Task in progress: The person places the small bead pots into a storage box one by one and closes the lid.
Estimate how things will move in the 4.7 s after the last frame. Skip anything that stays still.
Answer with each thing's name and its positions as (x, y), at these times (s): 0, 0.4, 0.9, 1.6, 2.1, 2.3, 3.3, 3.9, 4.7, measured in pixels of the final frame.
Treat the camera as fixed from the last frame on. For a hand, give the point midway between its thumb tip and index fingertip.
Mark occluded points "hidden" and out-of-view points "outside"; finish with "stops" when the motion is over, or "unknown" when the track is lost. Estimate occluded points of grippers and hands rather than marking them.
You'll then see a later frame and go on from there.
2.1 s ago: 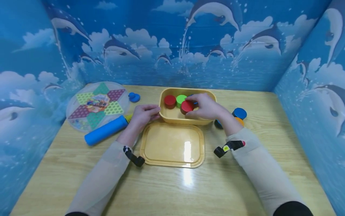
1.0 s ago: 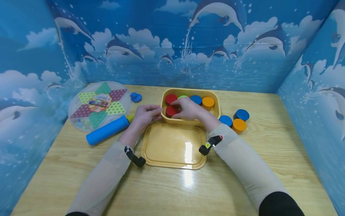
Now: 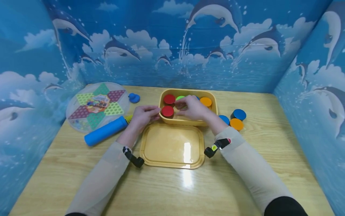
bead pot with orange cap: (236, 125) (236, 125) (236, 125) (236, 125) (236, 125) (237, 125) (242, 122) (221, 113) (190, 109)
right hand: (175, 109) (183, 109) (199, 112) (230, 118) (239, 124) (238, 125) (241, 120) (218, 112) (187, 108)

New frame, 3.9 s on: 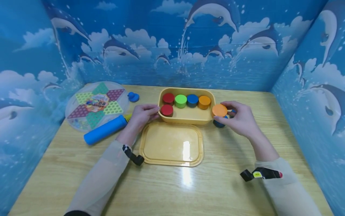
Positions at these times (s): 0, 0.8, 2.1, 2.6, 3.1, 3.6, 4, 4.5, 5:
bead pot with orange cap: (219, 112) (189, 107) (179, 111) stops
bead pot with blue cap: (219, 123) (219, 123) (219, 123) (219, 123) (219, 123) (219, 123) (222, 119) (226, 117) (221, 105)
right hand: (217, 110) (186, 107) (181, 110) (195, 107) (214, 109) (221, 118) (220, 119) (224, 116) (218, 105)

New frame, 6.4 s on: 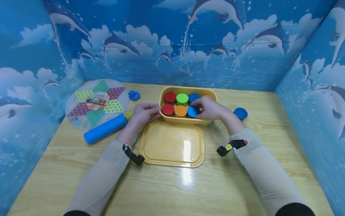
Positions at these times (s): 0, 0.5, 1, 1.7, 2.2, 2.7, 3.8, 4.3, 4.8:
bead pot with blue cap: (240, 114) (240, 114) (240, 114) (240, 114) (244, 115) (244, 111) (211, 105) (209, 110) (208, 112)
right hand: (193, 112) (201, 108) (222, 105) (240, 111) (239, 113) (239, 108) (207, 104) (205, 112) (204, 114)

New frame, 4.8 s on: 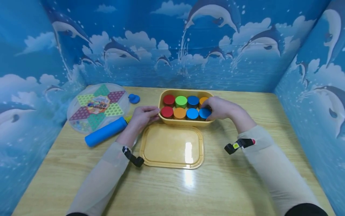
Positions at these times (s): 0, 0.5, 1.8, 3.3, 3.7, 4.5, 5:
yellow storage box lid: (172, 146) (172, 146) (172, 146) (172, 137) (180, 120) (188, 108) (191, 94)
left hand: (158, 109) (158, 108) (142, 126) (139, 126) (147, 113) (155, 104) (152, 90)
right hand: (203, 116) (202, 115) (211, 131) (207, 136) (216, 118) (220, 107) (225, 91)

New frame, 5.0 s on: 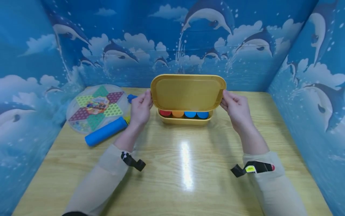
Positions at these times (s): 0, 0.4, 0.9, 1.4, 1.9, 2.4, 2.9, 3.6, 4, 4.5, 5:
yellow storage box lid: (188, 93) (188, 98) (189, 96) (191, 95) (189, 101) (188, 106) stops
left hand: (151, 89) (149, 98) (156, 93) (157, 92) (164, 102) (163, 108) (162, 109) (163, 106) (163, 106) (165, 104) (166, 106)
right hand: (221, 90) (221, 90) (223, 87) (221, 90) (217, 100) (212, 110) (211, 111) (207, 108) stops

